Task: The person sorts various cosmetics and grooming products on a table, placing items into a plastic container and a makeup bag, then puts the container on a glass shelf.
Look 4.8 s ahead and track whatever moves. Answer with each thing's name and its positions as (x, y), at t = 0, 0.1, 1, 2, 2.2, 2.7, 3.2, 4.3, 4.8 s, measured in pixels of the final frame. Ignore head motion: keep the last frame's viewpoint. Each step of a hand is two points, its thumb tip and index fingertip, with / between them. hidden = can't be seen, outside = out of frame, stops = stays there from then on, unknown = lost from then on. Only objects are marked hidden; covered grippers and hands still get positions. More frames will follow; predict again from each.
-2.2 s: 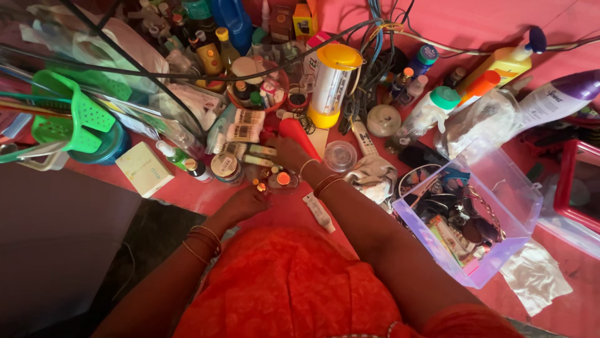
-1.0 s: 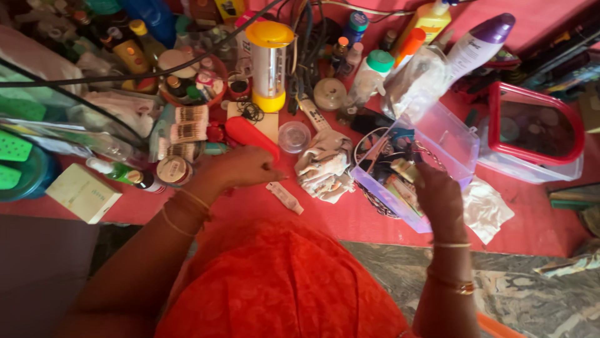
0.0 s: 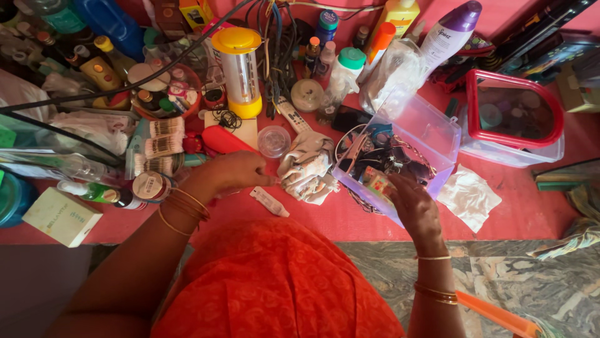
cotton swab packet: (166, 128) (166, 128) (169, 129) (343, 138) (389, 141) (405, 176) stops
cotton swab packet: (164, 146) (164, 146) (164, 146) (176, 124) (178, 122) (217, 103) (373, 143) (367, 142) (362, 144)
left hand: (275, 183)/(253, 181) (273, 182)/(252, 181) (167, 148)/(159, 146) (182, 138)/(165, 110) (182, 136)/(170, 113) (222, 122)/(216, 95) (366, 178)/(360, 128) (357, 192)/(374, 146) (182, 139)/(181, 136)
right hand: (390, 190)/(391, 176) (391, 192)/(391, 180) (282, 152)/(275, 144) (310, 136)/(303, 109) (401, 156)/(398, 132) (423, 154)/(429, 144) (382, 133)/(389, 120) (398, 172)/(400, 156) (260, 150)/(257, 145)

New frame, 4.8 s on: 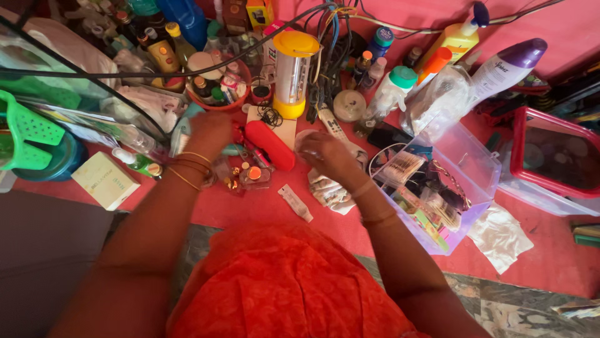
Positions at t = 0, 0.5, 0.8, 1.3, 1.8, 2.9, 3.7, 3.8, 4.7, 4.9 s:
cotton swab packet: (199, 148) (199, 148) (191, 148) (229, 105) (339, 128) (480, 211) (461, 194) stops
cotton swab packet: hidden hidden hidden hidden hidden hidden (433, 173) (452, 182) (445, 182) (451, 182)
left hand: (228, 130)/(226, 126) (195, 129)/(196, 127) (187, 146)/(191, 138) (222, 116)/(232, 98) (66, 209)/(70, 193) (181, 110)/(174, 101) (423, 171)/(414, 161) (445, 174)/(436, 169) (418, 208)/(430, 187) (420, 209)/(435, 185)
right hand: (303, 155)/(301, 149) (249, 139)/(253, 138) (264, 135)/(263, 132) (238, 117)/(234, 91) (344, 130)/(346, 119) (500, 219)/(511, 216) (480, 199)/(488, 186) (487, 197)/(500, 183) (427, 196)/(437, 188) (443, 197)/(446, 188)

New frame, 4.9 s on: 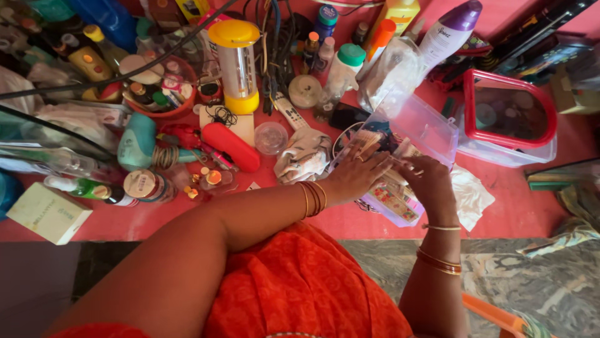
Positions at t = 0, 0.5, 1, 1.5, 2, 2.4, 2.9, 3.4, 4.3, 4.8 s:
translucent purple plastic container: (398, 161) (398, 161) (398, 161) (398, 161) (396, 158) (396, 161) (389, 165) (375, 167) (389, 170) (352, 130)
cotton swab packet: (405, 153) (402, 165) (388, 165) (388, 165) (388, 165) (388, 165) (388, 165) hidden hidden hidden
left hand: (381, 184)/(391, 158) (383, 183)/(393, 156) (358, 207)/(372, 174) (347, 207)/(368, 185) (342, 208)/(341, 205) (282, 176)/(279, 176) (318, 189)/(306, 170) (342, 152)/(336, 149) (376, 170)/(374, 171) (306, 121)/(317, 123)
right hand: (400, 169)/(402, 159) (393, 200)/(397, 195) (395, 199)/(399, 192) (447, 149)/(447, 153) (446, 148)/(444, 142) (454, 167)/(452, 160) (451, 181)/(462, 169) (407, 218)/(405, 172) (412, 182)/(448, 169) (405, 170)/(412, 159)

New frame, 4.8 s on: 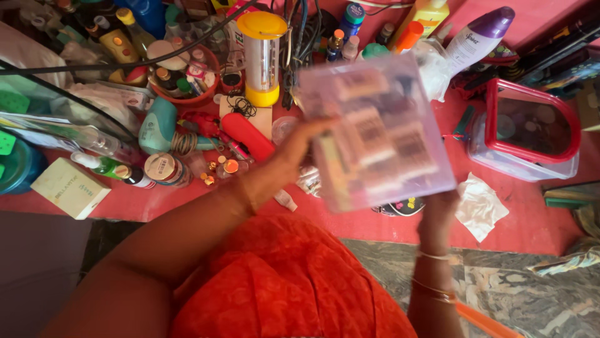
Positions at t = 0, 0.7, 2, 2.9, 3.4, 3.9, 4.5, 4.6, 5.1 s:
translucent purple plastic container: (377, 131) (261, 89) (321, 200) (287, 107) (313, 152) (277, 62) (338, 64) (336, 72) (328, 75)
stained white cloth: (310, 178) (313, 155) (305, 133) (380, 110) (440, 59) (334, 155) (363, 156) (369, 161) (412, 90)
left hand: (331, 118)/(341, 122) (228, 81)/(220, 72) (323, 158)/(316, 129) (235, 85)/(252, 75) (264, 117)/(282, 114) (226, 63)/(247, 58) (236, 72)/(233, 61) (240, 72)/(261, 72) (273, 94)/(293, 95)
right hand: (423, 177)/(431, 167) (327, 159)/(329, 142) (307, 127)/(315, 83) (387, 148)/(395, 124) (469, 60)/(477, 42) (351, 126)/(371, 90) (406, 89)/(398, 58) (412, 87)/(396, 58) (432, 63)/(433, 44)

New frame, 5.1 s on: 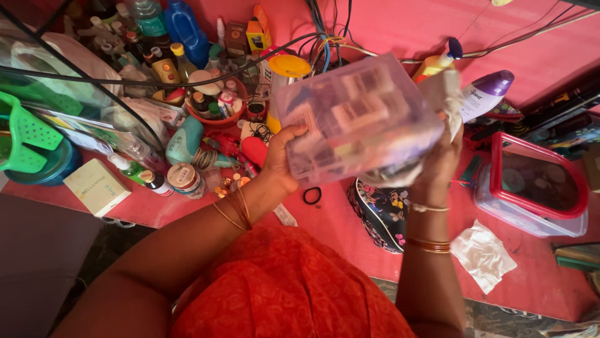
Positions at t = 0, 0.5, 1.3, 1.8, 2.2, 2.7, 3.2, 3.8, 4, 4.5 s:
translucent purple plastic container: (356, 117) (370, 97) (373, 140) (320, 111) (298, 107) (279, 96) (280, 94) (275, 83) (272, 76) (270, 72)
stained white cloth: (427, 136) (380, 159) (424, 193) (303, 219) stops
left hand: (303, 128)/(319, 130) (316, 117)/(333, 115) (312, 140)/(333, 140) (270, 107)/(287, 109) (249, 96)/(267, 98) (228, 75)/(247, 79) (210, 91)/(227, 81) (239, 130)/(222, 67) (237, 123)/(219, 71) (225, 122)/(209, 58)
right hand: (444, 116)/(445, 100) (347, 175)/(372, 156) (462, 177)/(438, 150) (395, 154)/(403, 126) (373, 126)/(370, 108) (345, 118)/(338, 107) (337, 120)/(338, 102) (337, 127)/(341, 94) (339, 116)/(340, 92) (337, 110)/(344, 84)

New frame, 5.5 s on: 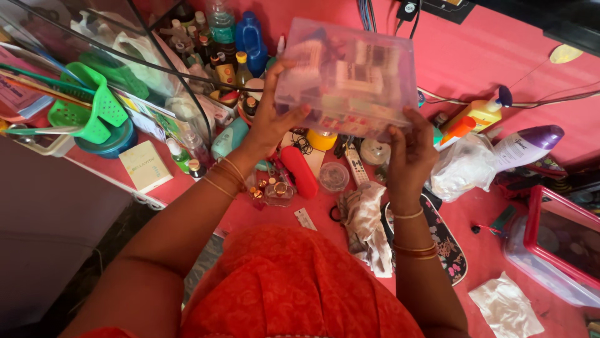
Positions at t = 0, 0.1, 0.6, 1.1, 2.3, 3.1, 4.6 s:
translucent purple plastic container: (345, 80) (341, 89) (321, 135) (333, 144) outside outside outside
left hand: (310, 111)/(293, 66) (296, 115)/(285, 77) (288, 171)/(279, 139) (282, 166)/(278, 132) (166, 18)/outside (136, 1)/outside outside
right hand: (392, 128)/(405, 111) (385, 139)/(397, 122) (359, 184)/(368, 169) (390, 149)/(372, 138) outside outside outside

